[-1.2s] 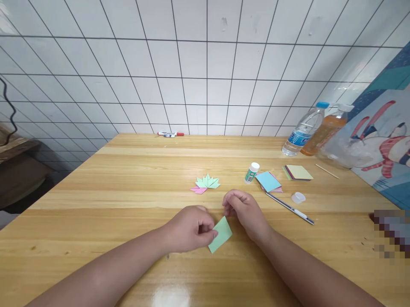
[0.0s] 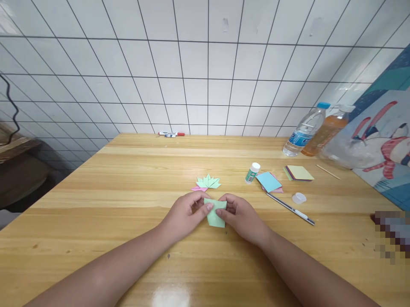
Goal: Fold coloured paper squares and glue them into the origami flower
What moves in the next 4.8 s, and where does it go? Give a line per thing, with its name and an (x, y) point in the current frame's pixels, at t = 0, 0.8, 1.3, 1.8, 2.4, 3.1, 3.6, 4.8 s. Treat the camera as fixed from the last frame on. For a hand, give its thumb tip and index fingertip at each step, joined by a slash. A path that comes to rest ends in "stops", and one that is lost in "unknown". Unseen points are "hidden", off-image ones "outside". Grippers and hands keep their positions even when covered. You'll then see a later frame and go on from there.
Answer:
light green paper square: (216, 213) (219, 209) (219, 207) (220, 207) (221, 210) (219, 209) (219, 211) (217, 199)
left hand: (212, 205)/(209, 211) (212, 204)/(212, 216) (212, 202)/(208, 215) (210, 207)/(208, 220) (208, 209)/(205, 221) (208, 206)/(207, 216) (209, 204)/(210, 215) (210, 202)/(207, 211)
right hand: (215, 209)/(218, 210) (225, 205)/(214, 204) (223, 200)/(215, 196) (219, 202)/(218, 202) (221, 199)/(224, 206) (220, 205)/(219, 211) (220, 204)/(220, 208) (224, 200)/(224, 192)

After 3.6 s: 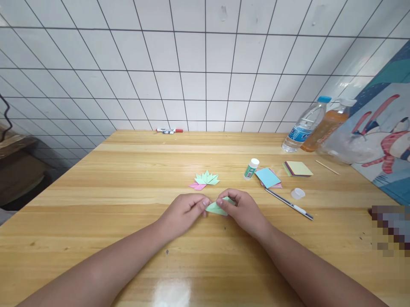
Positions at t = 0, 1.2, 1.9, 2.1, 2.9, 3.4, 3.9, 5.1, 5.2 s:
light green paper square: (218, 207) (215, 195) (218, 193) stops
left hand: (207, 200)/(209, 212) (208, 198)/(206, 208) (212, 199)/(212, 206) (213, 202)/(214, 208) (214, 208)/(211, 216) (213, 202)/(210, 214) (214, 208)/(211, 217) (212, 204)/(208, 215) (212, 205)/(208, 217)
right hand: (218, 200)/(219, 204) (223, 197)/(223, 188) (216, 201)/(220, 204) (219, 200)/(225, 204) (220, 201)/(225, 205) (219, 202)/(224, 206) (219, 204)/(224, 207) (221, 192)/(221, 209) (218, 197)/(217, 205)

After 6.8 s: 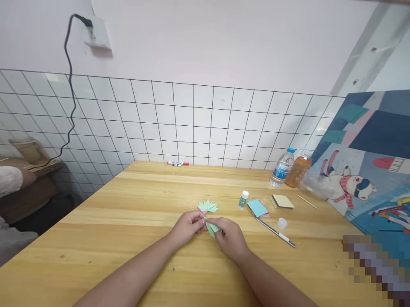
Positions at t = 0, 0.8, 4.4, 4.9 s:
light green paper square: (212, 227) (208, 230) (207, 238) (207, 240)
right hand: (220, 230)/(207, 220) (214, 230)/(210, 231) unknown

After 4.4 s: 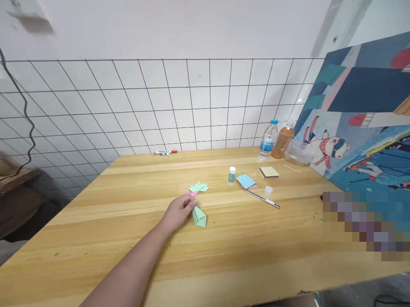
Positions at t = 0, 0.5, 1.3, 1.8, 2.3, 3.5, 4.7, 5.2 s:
light green paper square: (199, 217) (200, 217) (193, 215) (198, 208) (199, 208) (197, 208) (188, 210) (198, 204)
left hand: (198, 202)/(196, 208) (198, 201)/(195, 208) (195, 194)/(192, 183) (199, 201)/(194, 212) (199, 200)/(194, 213) (200, 201)/(194, 211) (187, 189)/(185, 199) (196, 198)/(193, 210)

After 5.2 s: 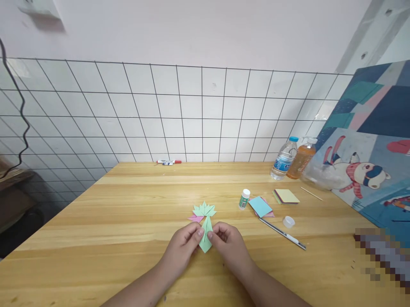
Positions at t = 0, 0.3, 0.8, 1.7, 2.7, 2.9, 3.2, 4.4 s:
light green paper square: (206, 235) (209, 247) (206, 247) (203, 233) (208, 226) stops
left hand: (203, 227)/(199, 243) (209, 235)/(200, 250) (212, 238)/(202, 253) (204, 226)/(202, 242) (209, 238)/(209, 246) (209, 235)/(210, 244) (208, 234)/(208, 244) (205, 228)/(205, 242)
right hand: (207, 231)/(213, 240) (212, 225)/(212, 229) (212, 225)/(215, 235) (213, 240)/(203, 237) (211, 227)/(215, 218) (211, 226)/(213, 221) (206, 232)/(208, 234) (213, 223)/(209, 231)

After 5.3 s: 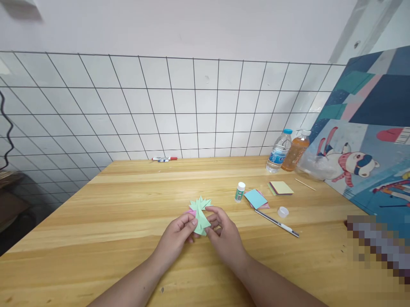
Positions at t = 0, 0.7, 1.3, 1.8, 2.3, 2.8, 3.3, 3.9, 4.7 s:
light green paper square: (201, 222) (197, 227) (201, 223) (200, 219) (204, 218) (200, 213) (199, 216) (201, 217) (204, 216)
left hand: (199, 219)/(198, 230) (201, 225)/(201, 218) (200, 224)/(202, 219) (201, 221)/(201, 219) (193, 215)/(203, 226) (201, 220)/(203, 227) (197, 217)/(203, 230) (201, 220)/(200, 221) (195, 216)/(198, 213)
right hand: (207, 229)/(205, 210) (203, 227)/(202, 233) (208, 220)/(204, 226) (202, 233)/(198, 221) (204, 223)/(204, 222) (203, 223)/(205, 222) (207, 218)/(208, 216) (211, 229)/(204, 226) (210, 228)/(202, 224)

